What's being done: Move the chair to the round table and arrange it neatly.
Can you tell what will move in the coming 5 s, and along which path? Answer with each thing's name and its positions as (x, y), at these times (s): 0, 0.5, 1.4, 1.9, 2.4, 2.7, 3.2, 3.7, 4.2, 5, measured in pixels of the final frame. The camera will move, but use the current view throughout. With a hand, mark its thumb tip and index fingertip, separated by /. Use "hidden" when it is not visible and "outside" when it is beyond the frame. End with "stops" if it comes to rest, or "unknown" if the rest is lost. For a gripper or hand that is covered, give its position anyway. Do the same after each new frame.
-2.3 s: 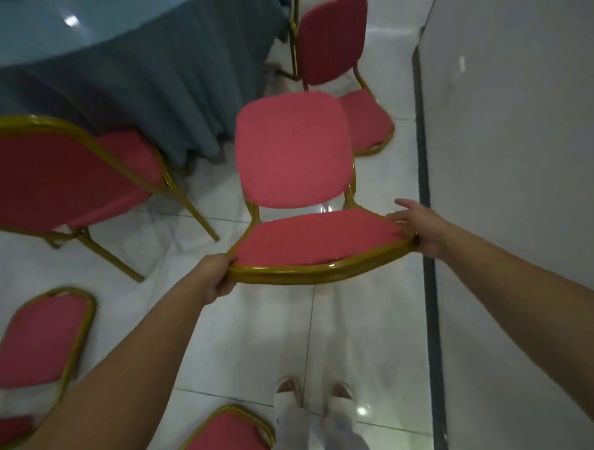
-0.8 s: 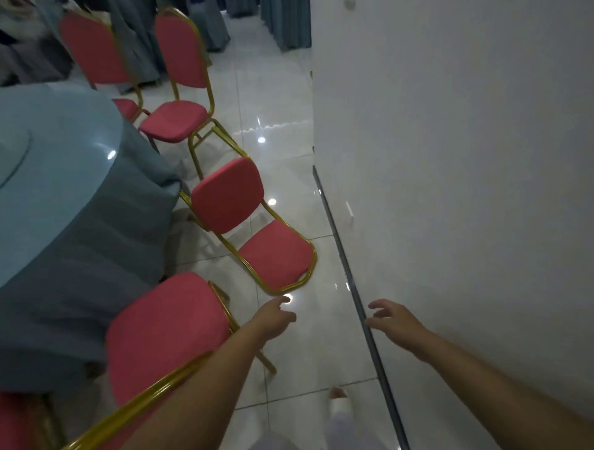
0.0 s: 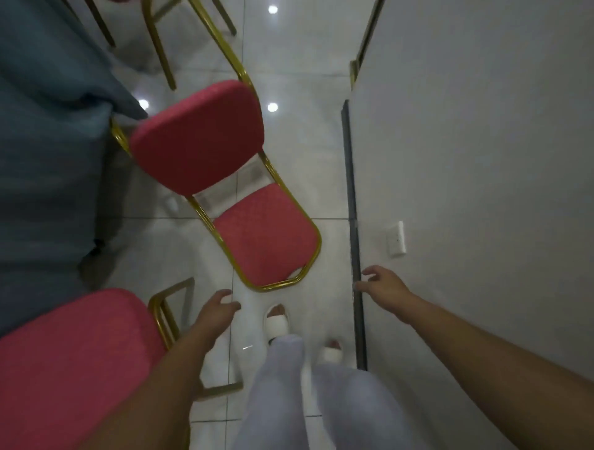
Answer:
red chair with gold frame: (223, 176) (223, 176) (195, 146) (151, 128) (103, 119) (103, 119) (103, 119) hidden hidden hidden
left hand: (238, 304)/(233, 292) (246, 266)/(240, 273) (180, 250)/(192, 263) (123, 175)/(152, 212) outside outside unknown
right hand: (352, 283)/(362, 273) (309, 243)/(323, 234) (315, 195)/(318, 194) outside outside outside outside unknown

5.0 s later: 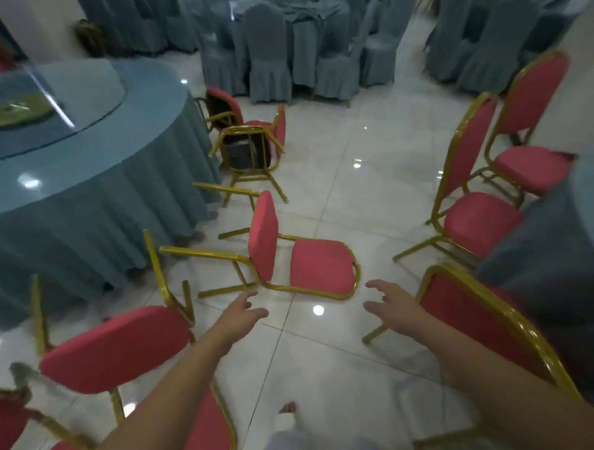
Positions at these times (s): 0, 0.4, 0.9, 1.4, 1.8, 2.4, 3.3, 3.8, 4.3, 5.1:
red chair with gold frame: (274, 249) (274, 249) (274, 249) (274, 249) (309, 284) (309, 282) (289, 214) (251, 198) (246, 195) (257, 172)
left hand: (267, 309)/(258, 291) (318, 225)/(314, 215) (328, 220)/(326, 214) (343, 246)/(341, 242) (354, 260)/(355, 254) (363, 253)/(357, 252) (358, 152)/(360, 144) (307, 145)/(303, 141) (314, 127)/(313, 131) (330, 95)/(326, 98)
right hand: (364, 303)/(364, 283) (388, 232)/(393, 226) (391, 240)/(397, 242) (370, 275)/(375, 283) (350, 282)/(355, 293) (357, 272)/(352, 279) (335, 179)/(337, 191) (311, 162)/(310, 163) (350, 134)/(349, 136) (360, 87)/(359, 88)

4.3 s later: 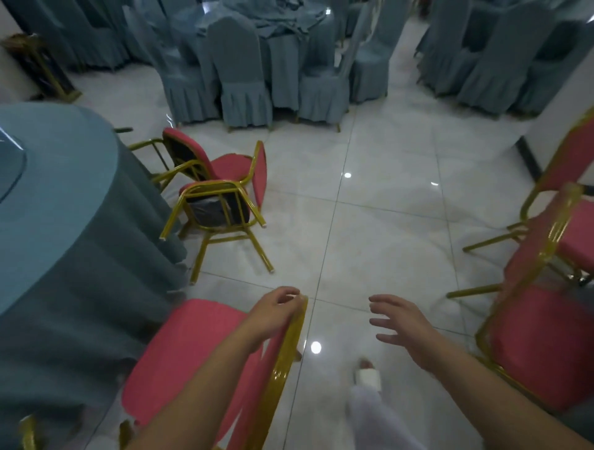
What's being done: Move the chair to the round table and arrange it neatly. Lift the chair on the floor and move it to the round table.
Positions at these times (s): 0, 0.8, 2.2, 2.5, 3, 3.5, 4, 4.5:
red chair with gold frame: (200, 357) (220, 291) stops
red chair with gold frame: (223, 202) (223, 202) (223, 202) (217, 202) (207, 217) (222, 205) (232, 172) (237, 187)
left hand: (303, 295)/(303, 292) (323, 177)/(318, 178) (272, 108)/(269, 113) (266, 125)/(262, 129) (262, 146)/(260, 147) (262, 124)/(264, 125) (271, 79)/(269, 78) (286, 98)/(283, 96)
right hand: (370, 305)/(367, 301) (367, 162)/(365, 162) (300, 92)/(300, 96) (291, 109)/(292, 111) (285, 127)/(286, 128) (285, 103)/(285, 106) (272, 78)/(265, 77) (279, 78)/(275, 77)

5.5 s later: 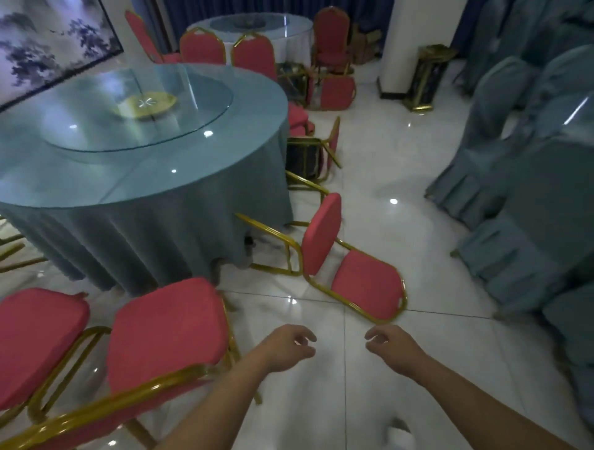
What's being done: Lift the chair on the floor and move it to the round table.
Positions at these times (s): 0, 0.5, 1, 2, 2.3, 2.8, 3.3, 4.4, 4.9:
red chair with gold frame: (332, 251) (332, 251) (332, 251) (332, 251) (332, 251) (335, 271) (328, 262) (298, 233) (280, 238)
left hand: (314, 349)/(316, 340) (414, 301)/(413, 296) (405, 258)/(395, 255) (442, 271)/(433, 275) (413, 293)/(405, 300) (373, 307)/(367, 317) (375, 294)/(370, 301) (379, 183)/(368, 191) (412, 119)/(396, 118)
right hand: (368, 346)/(366, 342) (497, 298)/(491, 292) (476, 237)/(470, 233) (451, 227)/(446, 225) (423, 253)/(415, 245) (389, 271)/(386, 270) (393, 251)/(392, 254) (411, 145)/(409, 144) (432, 111)/(428, 112)

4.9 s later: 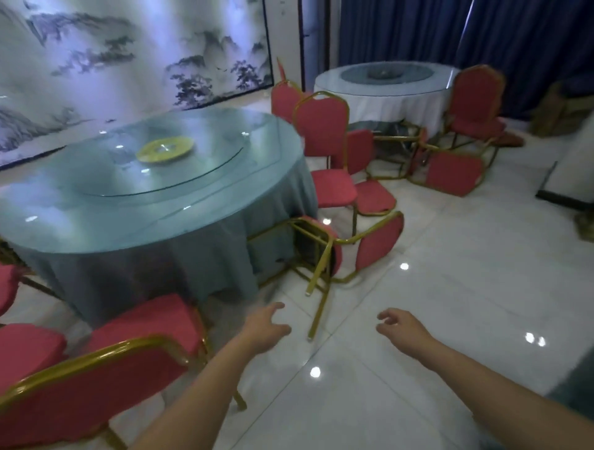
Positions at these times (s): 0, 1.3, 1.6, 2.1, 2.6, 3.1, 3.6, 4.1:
red chair with gold frame: (327, 247) (327, 247) (327, 247) (327, 247) (328, 254) (333, 228) (360, 196) (326, 220)
left hand: (289, 329)/(282, 305) (405, 194)/(398, 196) (405, 189)/(397, 190) (393, 203)/(382, 206) (386, 223)/(376, 223) (399, 198)/(397, 199) (399, 149)/(399, 145) (362, 184)/(359, 183)
right hand: (377, 327)/(377, 320) (460, 190)/(459, 191) (446, 182)/(442, 183) (414, 193)/(408, 193) (403, 217)/(394, 219) (408, 192)/(407, 192) (428, 136)/(419, 137) (400, 151)/(401, 149)

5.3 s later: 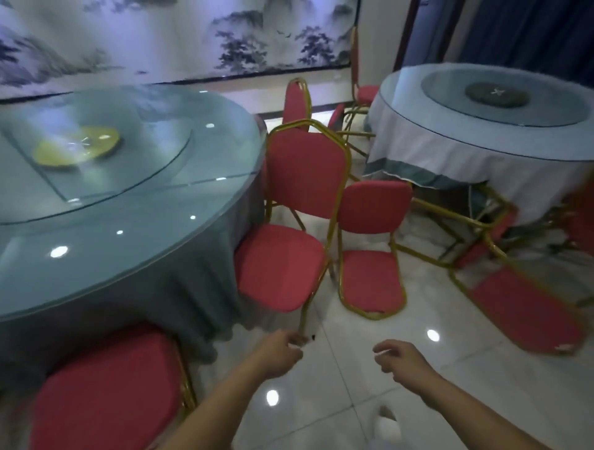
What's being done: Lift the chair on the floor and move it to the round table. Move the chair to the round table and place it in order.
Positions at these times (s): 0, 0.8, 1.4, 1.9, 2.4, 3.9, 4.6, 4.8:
red chair with gold frame: (373, 234) (373, 234) (373, 234) (373, 234) (368, 248) (410, 137) (397, 117) (390, 113)
left hand: (299, 350)/(308, 338) (372, 267)/(377, 265) (356, 266)/(354, 267) (354, 289)/(343, 289) (349, 285)/(347, 291) (390, 110)/(384, 109) (399, 95)/(381, 93) (370, 88)/(361, 98)
right hand: (377, 360)/(374, 357) (456, 270)/(452, 270) (431, 262)/(432, 264) (405, 285)/(413, 288) (399, 285)/(401, 290) (419, 129)/(418, 132) (398, 109)/(399, 110) (388, 104)/(385, 103)

